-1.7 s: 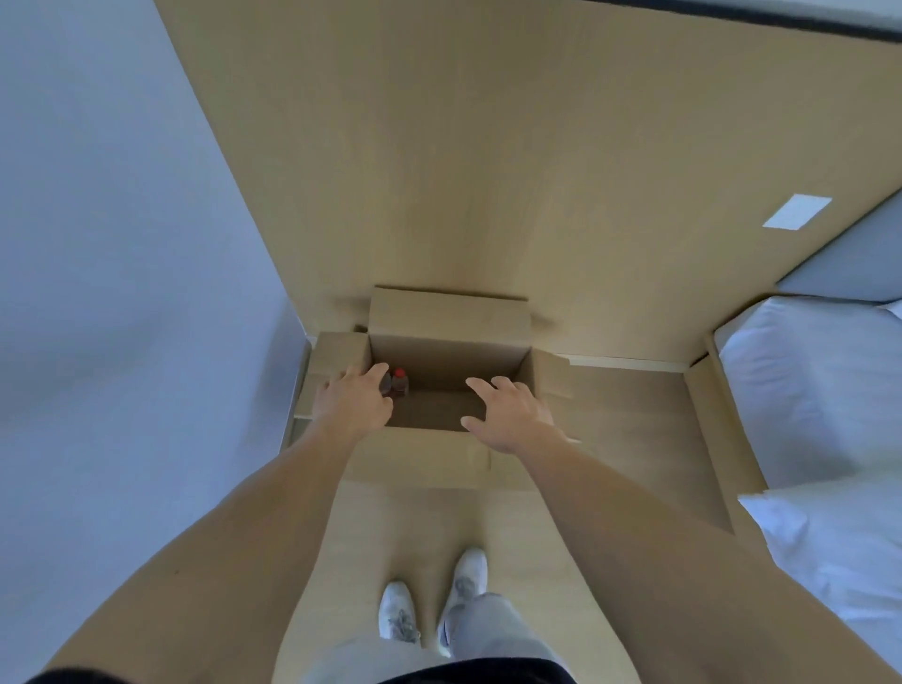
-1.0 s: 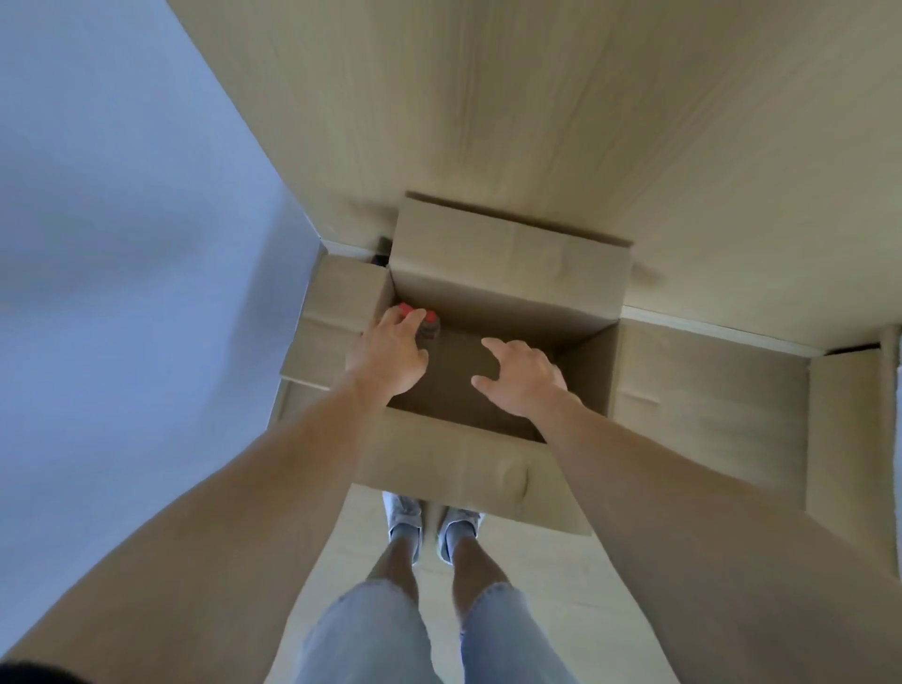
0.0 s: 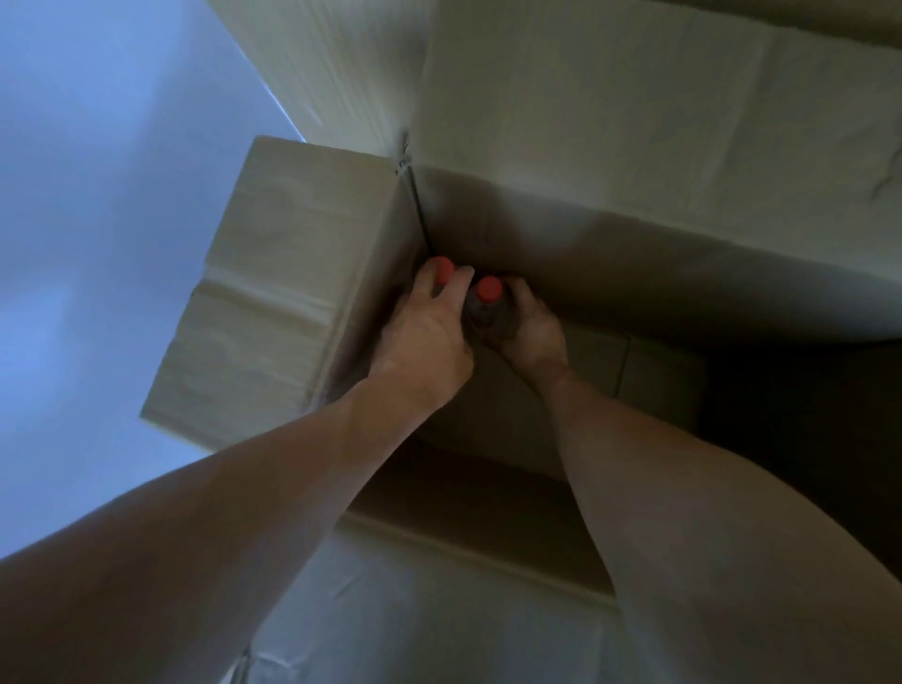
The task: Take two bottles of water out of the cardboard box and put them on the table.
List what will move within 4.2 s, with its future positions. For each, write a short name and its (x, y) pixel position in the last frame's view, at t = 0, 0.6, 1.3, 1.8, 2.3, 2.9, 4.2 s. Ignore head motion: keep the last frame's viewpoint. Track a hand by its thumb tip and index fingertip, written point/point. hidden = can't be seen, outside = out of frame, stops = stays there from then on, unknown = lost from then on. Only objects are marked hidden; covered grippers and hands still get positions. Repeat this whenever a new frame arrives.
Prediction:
large red-capped water bottle with red and white label: (444, 282) (442, 283) (526, 363) (512, 366) (530, 363) (620, 273) hidden
small red-capped water bottle with red label: (488, 306) (529, 330) (634, 386) (630, 401) (632, 393) outside hidden
left hand: (459, 335)/(468, 262) (459, 340)/(471, 258) (536, 363)/(542, 342) (506, 404)/(528, 338) (540, 398)/(538, 344) (888, 255)/(779, 249) unknown
right hand: (477, 335)/(501, 286) (515, 343)/(535, 312) (616, 396)/(638, 364) (611, 420)/(620, 381) (614, 410)/(627, 372) outside unknown

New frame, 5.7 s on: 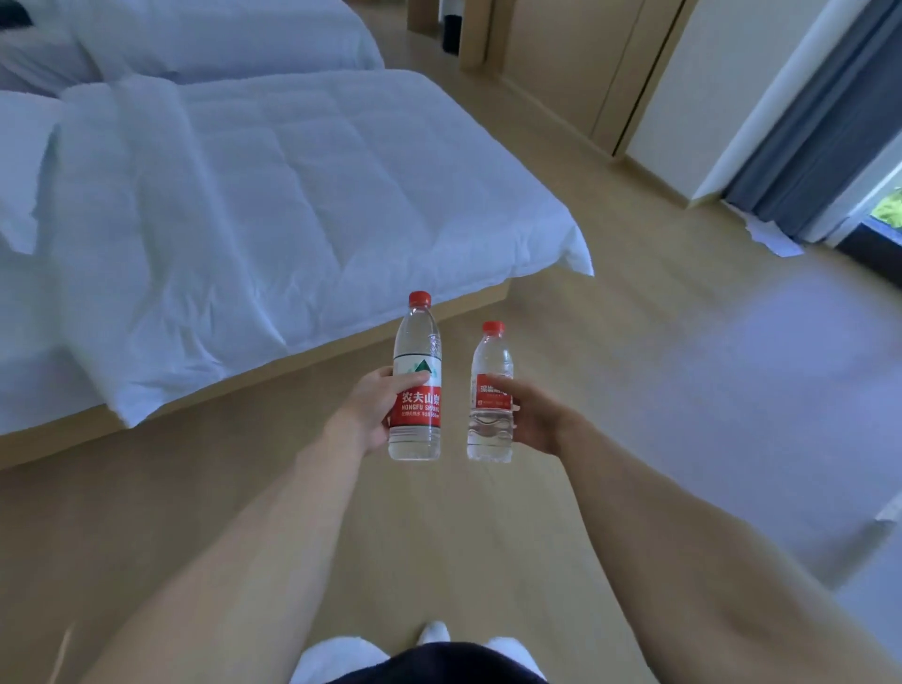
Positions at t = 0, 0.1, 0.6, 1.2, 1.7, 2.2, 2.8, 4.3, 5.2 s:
large red-capped water bottle with red and white label: (416, 381) (458, 369) (589, 318) (653, 230) (715, 200) (737, 156) (718, 100) (629, 47) (545, 19)
small red-capped water bottle with red label: (490, 395) (528, 390) (641, 356) (695, 258) (750, 231) (772, 181) (742, 113) (646, 52) (560, 20)
left hand: (432, 383)/(427, 377) (473, 373)/(467, 367) (601, 320)/(598, 324) (664, 229)/(660, 239) (727, 196)/(716, 206) (750, 152)/(736, 162) (726, 97)/(717, 102) (635, 41)/(626, 50) (550, 14)/(544, 21)
right hand: (481, 382)/(473, 392) (521, 377)/(511, 386) (636, 340)/(627, 353) (693, 245)/(686, 256) (751, 216)/(741, 231) (773, 165)/(764, 182) (741, 105)/(737, 113) (644, 47)/(640, 52) (558, 15)/(556, 21)

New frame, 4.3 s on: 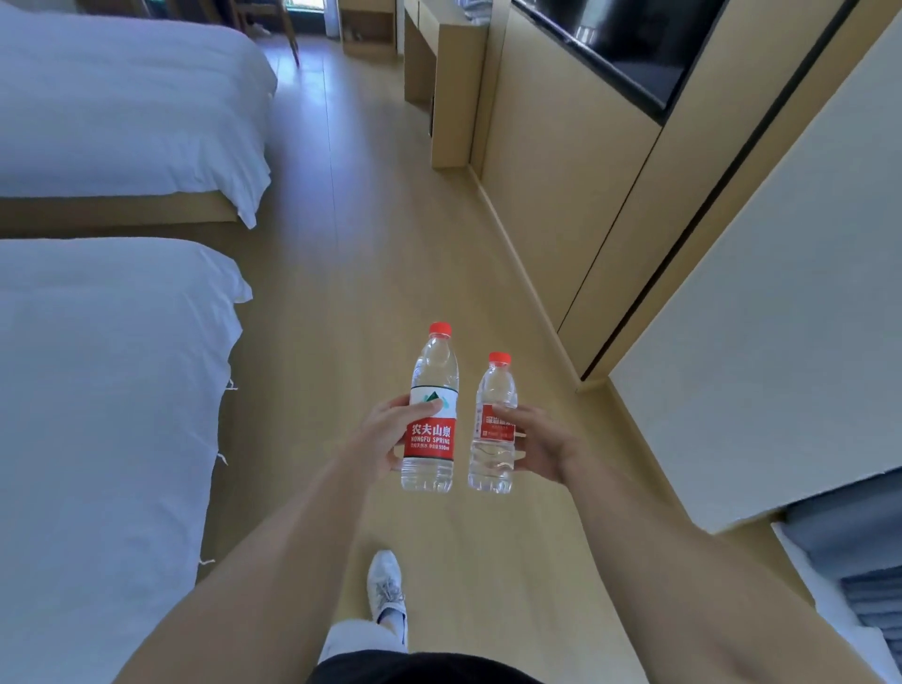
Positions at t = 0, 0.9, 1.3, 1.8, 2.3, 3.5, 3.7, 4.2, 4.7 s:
large red-capped water bottle with red and white label: (433, 412) (359, 214) (360, 160) (355, 118) (343, 82) (345, 24) (344, 14) (352, 5) outside
small red-capped water bottle with red label: (495, 426) (398, 217) (393, 168) (381, 122) (368, 86) (362, 31) (359, 20) (367, 12) outside
left hand: (445, 409)/(439, 404) (366, 208)/(363, 215) (367, 152)/(363, 162) (359, 113)/(359, 120) (346, 77)/(346, 85) (347, 18)/(348, 27) (346, 10)/(347, 17) (354, 3)/(355, 7) outside
right hand: (488, 413)/(484, 416) (392, 209)/(392, 217) (387, 157)/(385, 169) (376, 114)/(376, 123) (364, 78)/(365, 88) (358, 22)/(359, 33) (355, 12)/(357, 23) (365, 4)/(366, 14) outside

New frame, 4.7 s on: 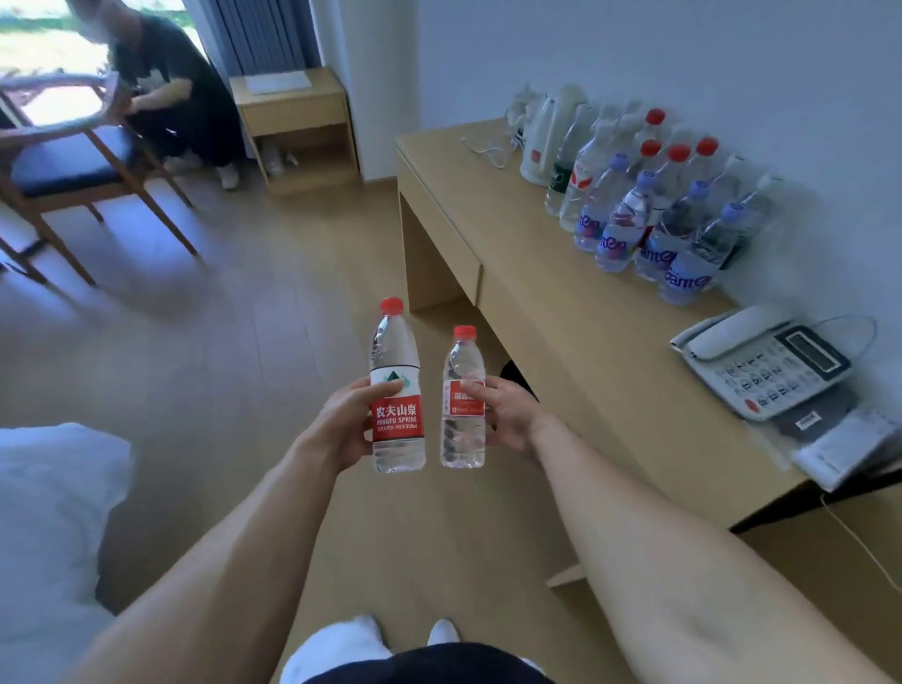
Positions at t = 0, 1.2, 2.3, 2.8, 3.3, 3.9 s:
large red-capped water bottle with red and white label: (396, 389) (591, 262) (623, 264) (614, 237) (646, 233) (653, 227)
small red-capped water bottle with red label: (464, 399) (609, 293) (643, 284) (636, 266) (637, 268) (662, 252)
left hand: (405, 389)/(405, 385) (581, 256)/(595, 247) (601, 261)/(630, 242) (637, 209)/(651, 197) (675, 199)/(684, 192) (677, 194)/(693, 183)
right hand: (457, 385)/(454, 388) (610, 277)/(617, 281) (622, 287)/(658, 276) (646, 259)/(673, 243) (649, 262)/(672, 245) (677, 245)/(700, 232)

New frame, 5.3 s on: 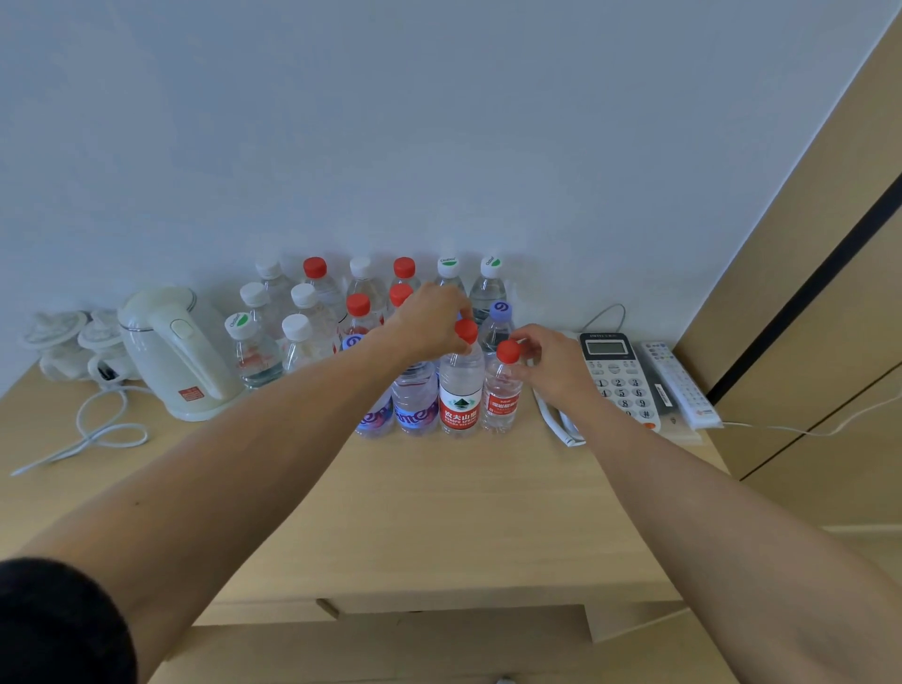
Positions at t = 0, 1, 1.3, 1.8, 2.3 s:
left hand: (470, 343)/(465, 318) (413, 351)/(412, 328) (411, 353)/(411, 333) (410, 350)/(410, 315) (339, 332)/(342, 313)
right hand: (505, 371)/(512, 344) (504, 374)/(506, 346) (505, 371)/(506, 347) (504, 369)/(501, 339) (494, 360)/(497, 328)

